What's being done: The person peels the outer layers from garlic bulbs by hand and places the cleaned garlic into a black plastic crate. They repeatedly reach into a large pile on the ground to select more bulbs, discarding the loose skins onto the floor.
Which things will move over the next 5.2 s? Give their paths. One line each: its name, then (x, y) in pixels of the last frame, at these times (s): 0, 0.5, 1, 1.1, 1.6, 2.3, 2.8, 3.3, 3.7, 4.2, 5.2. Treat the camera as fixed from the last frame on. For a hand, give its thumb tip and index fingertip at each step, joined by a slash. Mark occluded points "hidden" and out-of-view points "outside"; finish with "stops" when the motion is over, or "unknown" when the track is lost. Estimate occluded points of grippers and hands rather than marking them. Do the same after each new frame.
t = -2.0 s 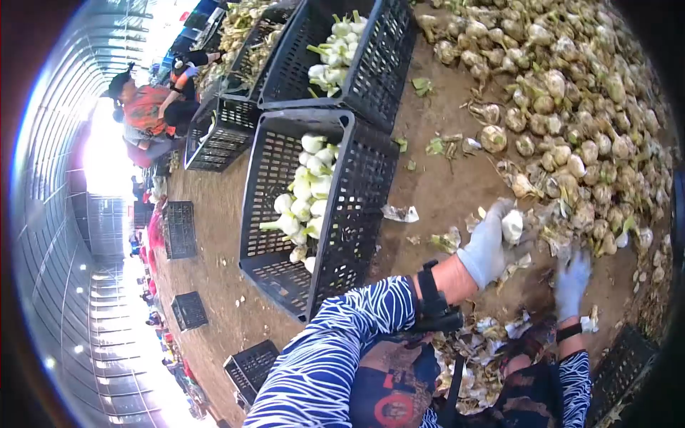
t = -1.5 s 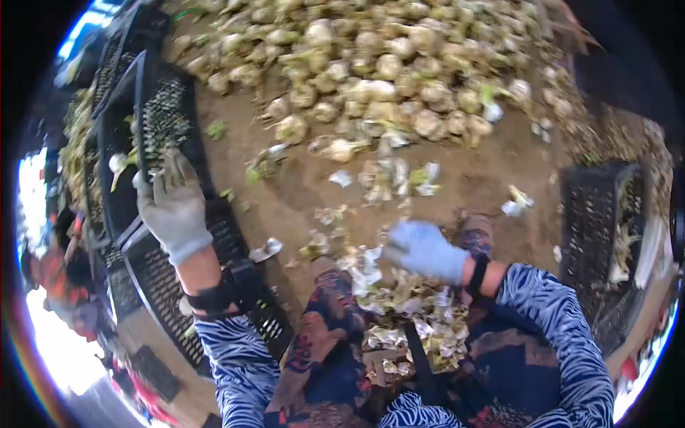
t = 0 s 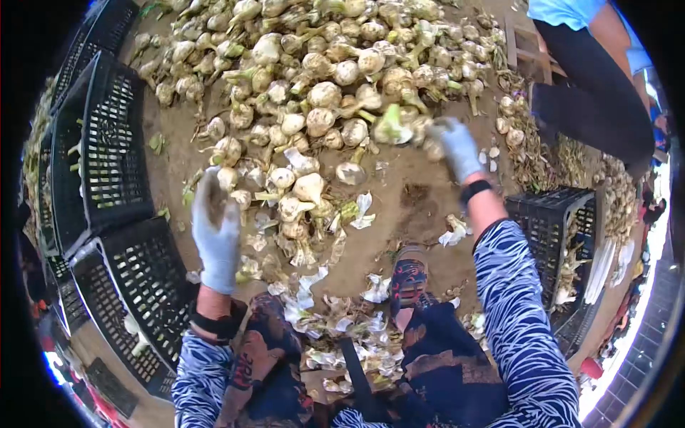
large garlic bulb: hidden (250, 355) (250, 355) (250, 355) (365, 203) (315, 241) (304, 256) (309, 247) (296, 247) (281, 254) (305, 298)
right hand: (426, 128)/(434, 120) (468, 253)/(430, 123) (290, 418)/outside unknown

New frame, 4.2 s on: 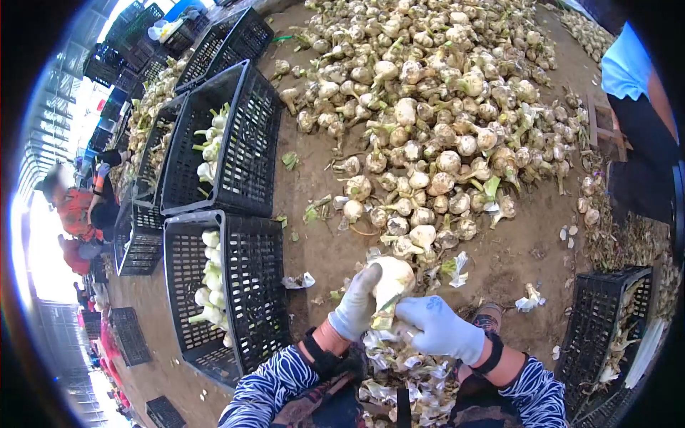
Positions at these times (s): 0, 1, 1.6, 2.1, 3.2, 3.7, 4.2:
large garlic bulb: (392, 278) (401, 318) (390, 290) (343, 270) (348, 271) (363, 263) (214, 259)
left hand: (372, 265)/(400, 264) (404, 302)/(413, 312) (378, 269)/(394, 258) (329, 247)/(363, 233) (329, 248)/(357, 224) (337, 248)/(354, 236) (191, 252)/(205, 247)
right hand: (399, 328)/(391, 313) (418, 323)/(412, 281) (440, 273)/(435, 270) (410, 358)/(395, 340) (364, 381)/(354, 362) (376, 357)/(367, 346) (404, 367)/(407, 353)

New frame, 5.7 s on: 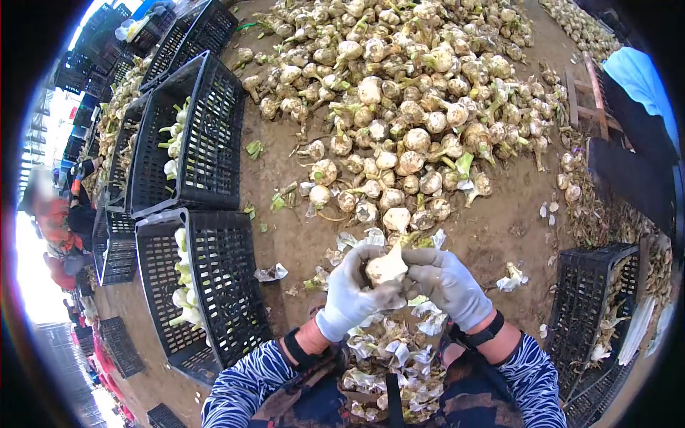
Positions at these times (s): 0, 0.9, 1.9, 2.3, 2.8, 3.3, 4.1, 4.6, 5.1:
small garlic bulb: (385, 270) (376, 254) (386, 269) (367, 272) (356, 272) (331, 280) (342, 274) (357, 279) (349, 275)
left hand: (403, 290)/(385, 253) (368, 252)/(373, 236) (360, 248)/(384, 248) (351, 248)/(373, 248) (349, 253)/(366, 241) (323, 252)/(362, 236) (329, 256)/(348, 217) (347, 258)/(364, 245) (348, 248)/(350, 241)
right hand: (415, 270)/(401, 257) (393, 280)/(386, 274) (405, 273)/(406, 266) (418, 268)/(416, 259) (374, 285)/(378, 262) (386, 285)/(378, 268) (348, 299)/(364, 280) (388, 273)/(393, 261) (397, 242)/(393, 214)

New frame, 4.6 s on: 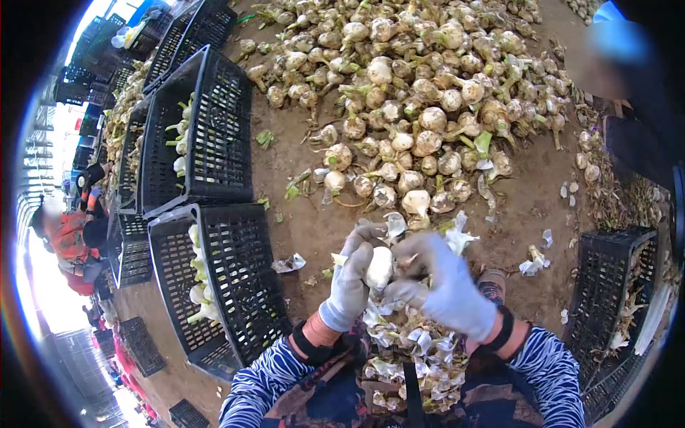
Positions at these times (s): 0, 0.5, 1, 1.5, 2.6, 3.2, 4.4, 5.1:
small garlic bulb: (378, 267) (370, 262) (392, 272) (419, 284) (385, 297) (404, 291) (324, 306) hidden
cream garlic bulb: (415, 202) (417, 199) (420, 243) (421, 245) (412, 266) (428, 274) (300, 264) hidden
left hand: (367, 246)/(384, 231) (367, 235)/(369, 227) (428, 259)/(408, 215) (428, 258)/(410, 223) (395, 263)/(418, 248) (418, 247)/(427, 257) (319, 283)/(310, 241) (412, 265)/(409, 243)
right hand: (411, 261)/(415, 247) (418, 226)/(412, 197) (430, 229)/(427, 217) (450, 238)/(429, 238) (454, 235)/(436, 233) (421, 306)/(431, 235) (412, 254)/(409, 219) (484, 236)/(493, 219)

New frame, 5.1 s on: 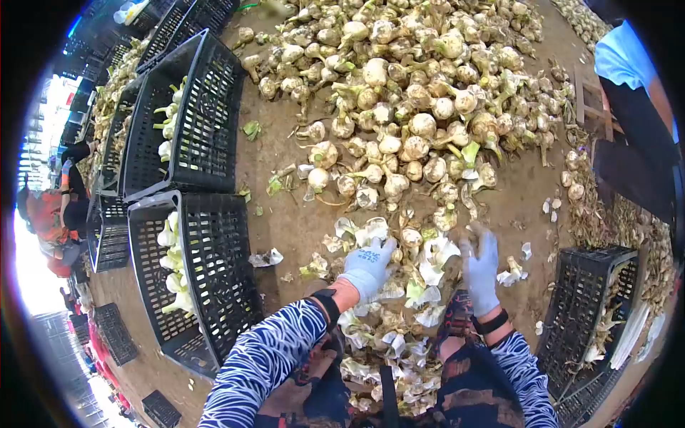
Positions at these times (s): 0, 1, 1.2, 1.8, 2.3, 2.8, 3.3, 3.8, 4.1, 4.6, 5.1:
green-stemmed garlic bulb: (393, 254) (399, 260) (404, 264) (401, 258) (388, 255) (384, 290) (383, 302) (388, 268) (390, 272) (407, 239) (386, 260)
left hand: (390, 268)/(389, 246) (403, 278)/(401, 237) (404, 285)/(411, 244) (384, 233)/(403, 243) (372, 233)/(387, 229) (375, 263)/(403, 280) (388, 290)/(409, 290) (378, 233)/(404, 260) (377, 236)/(407, 258) (393, 270)/(382, 221) (398, 279)/(385, 233)
right hand: (464, 244)/(475, 228) (415, 259)/(406, 246) (423, 258)/(415, 250) (421, 261)/(419, 243) (400, 288)/(393, 270) (437, 231)/(438, 205) (400, 258)/(403, 246) (407, 276)/(409, 257) (432, 238)/(428, 224) (412, 254)/(413, 232) (432, 248)/(429, 236)

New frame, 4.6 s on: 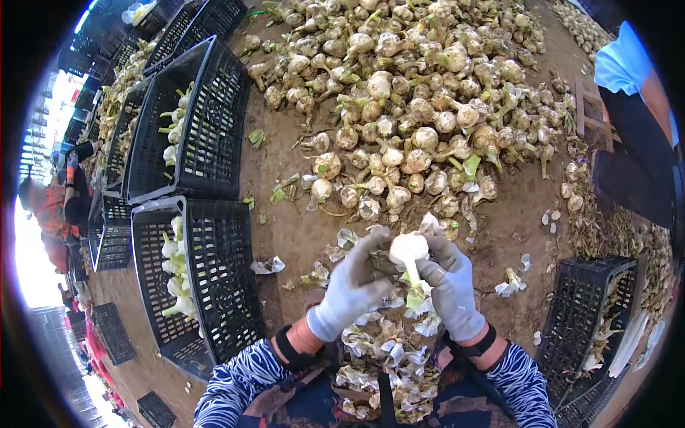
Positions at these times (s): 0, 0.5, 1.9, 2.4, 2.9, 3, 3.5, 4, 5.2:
green-stemmed garlic bulb: (408, 250) (387, 271) (362, 275) (342, 259) (378, 283) (389, 288) (389, 289) (389, 291) (375, 297)
dirt-speckled garlic bulb: (410, 249) (410, 249) (410, 249) (410, 249) (422, 259) (426, 262) (441, 275) (402, 270) (398, 269)
left hand: (394, 280)/(384, 233) (398, 289)/(387, 245) (363, 245)/(377, 220) (340, 238)/(345, 224) (388, 279)/(387, 255) (401, 287)/(394, 252) (374, 291)/(384, 259) (410, 289)/(400, 250) (366, 249)/(402, 266)
right hand: (413, 266)/(414, 244) (432, 260)/(429, 248) (441, 262)/(443, 255) (438, 265)/(446, 256) (424, 243)/(416, 242) (421, 258)/(408, 257) (443, 278)/(437, 262) (427, 266)/(422, 260) (424, 279)/(417, 275)

